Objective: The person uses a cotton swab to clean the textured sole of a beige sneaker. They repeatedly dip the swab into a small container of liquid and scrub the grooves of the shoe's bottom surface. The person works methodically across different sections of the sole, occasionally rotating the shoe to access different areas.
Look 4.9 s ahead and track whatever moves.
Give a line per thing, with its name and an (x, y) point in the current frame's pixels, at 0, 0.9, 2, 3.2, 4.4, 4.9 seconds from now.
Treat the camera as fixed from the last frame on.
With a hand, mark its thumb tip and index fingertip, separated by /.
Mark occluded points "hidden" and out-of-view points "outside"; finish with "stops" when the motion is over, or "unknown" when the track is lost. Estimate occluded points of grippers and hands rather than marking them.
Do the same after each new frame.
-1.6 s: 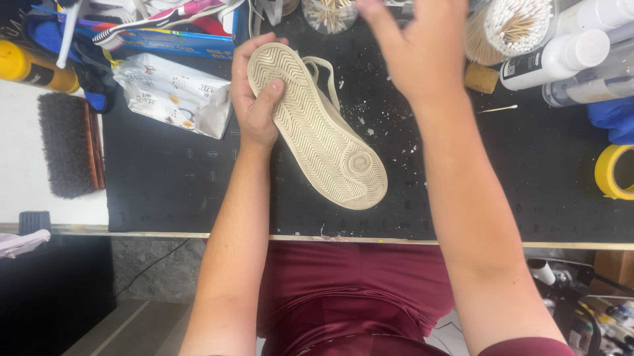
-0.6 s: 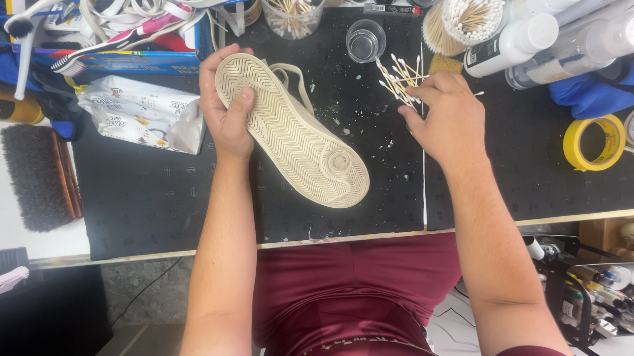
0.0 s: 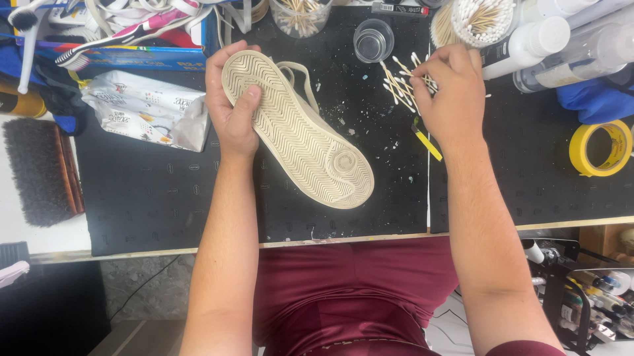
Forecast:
beige sneaker: (296, 131) (291, 125) (293, 123) (303, 118) stops
single cotton swab: (420, 77) (389, 81) (364, 139) (372, 134) (368, 136) (361, 134)
left hand: (255, 88)/(237, 46) (240, 88)/(224, 48) (243, 90)/(224, 60) (285, 115)/(300, 88) (303, 125)/(321, 102) (304, 126)/(321, 103)
right hand: (416, 79)/(418, 79) (386, 85)/(385, 80) (361, 135)/(362, 131) (364, 131)/(365, 127) (357, 130)/(360, 128) (358, 130)/(360, 128)

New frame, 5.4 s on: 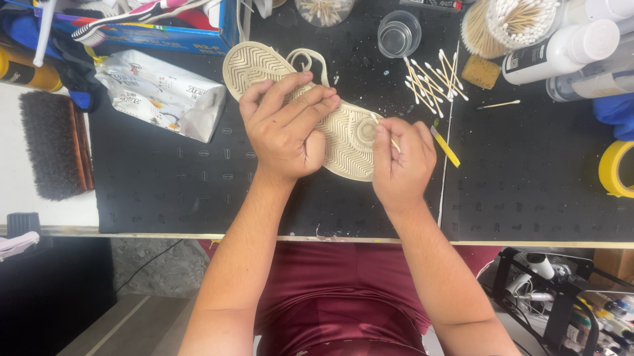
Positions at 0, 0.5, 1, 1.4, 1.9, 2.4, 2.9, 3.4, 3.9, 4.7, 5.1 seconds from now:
single cotton swab: (387, 134) (384, 135) (383, 136) (384, 134) (390, 133) (380, 134) (385, 128) (381, 130) (373, 137) (422, 36) (405, 73)
right hand: (376, 127)/(379, 125) (374, 128)/(376, 126) (373, 128)/(375, 127) (375, 127)/(378, 125) (382, 126)/(383, 125) (371, 129)/(375, 124) (373, 127)/(375, 122) (372, 130)/(374, 126) (361, 135)/(368, 132) (415, 40)/(426, 37) (409, 75)/(428, 81)

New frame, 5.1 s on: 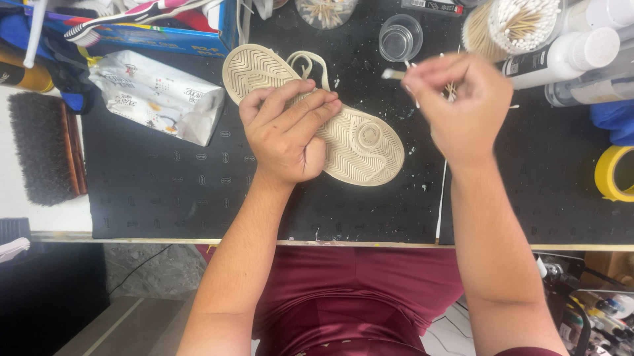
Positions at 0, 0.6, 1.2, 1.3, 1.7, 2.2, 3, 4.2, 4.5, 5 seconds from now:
single cotton swab: (406, 76) (384, 135) (380, 141) (387, 133) (381, 142) (379, 139) (375, 141) (384, 131) (397, 136) (416, 46)
left hand: (313, 126)/(336, 101) (315, 126)/(337, 103) (315, 125)/(337, 101) (316, 124)/(338, 100) (316, 125)/(339, 100) (316, 124)/(338, 101) (316, 125)/(339, 100) (314, 124)/(338, 102) (311, 115)/(282, 68) (293, 98)/(225, 56)
right hand: (410, 78)/(428, 85) (377, 135)/(380, 128) (375, 133)/(376, 128) (376, 132)/(377, 127) (376, 134)/(379, 130) (371, 135)/(378, 133) (369, 133)/(374, 130) (371, 131)/(375, 129) (387, 132)/(390, 128) (416, 46)/(421, 48)

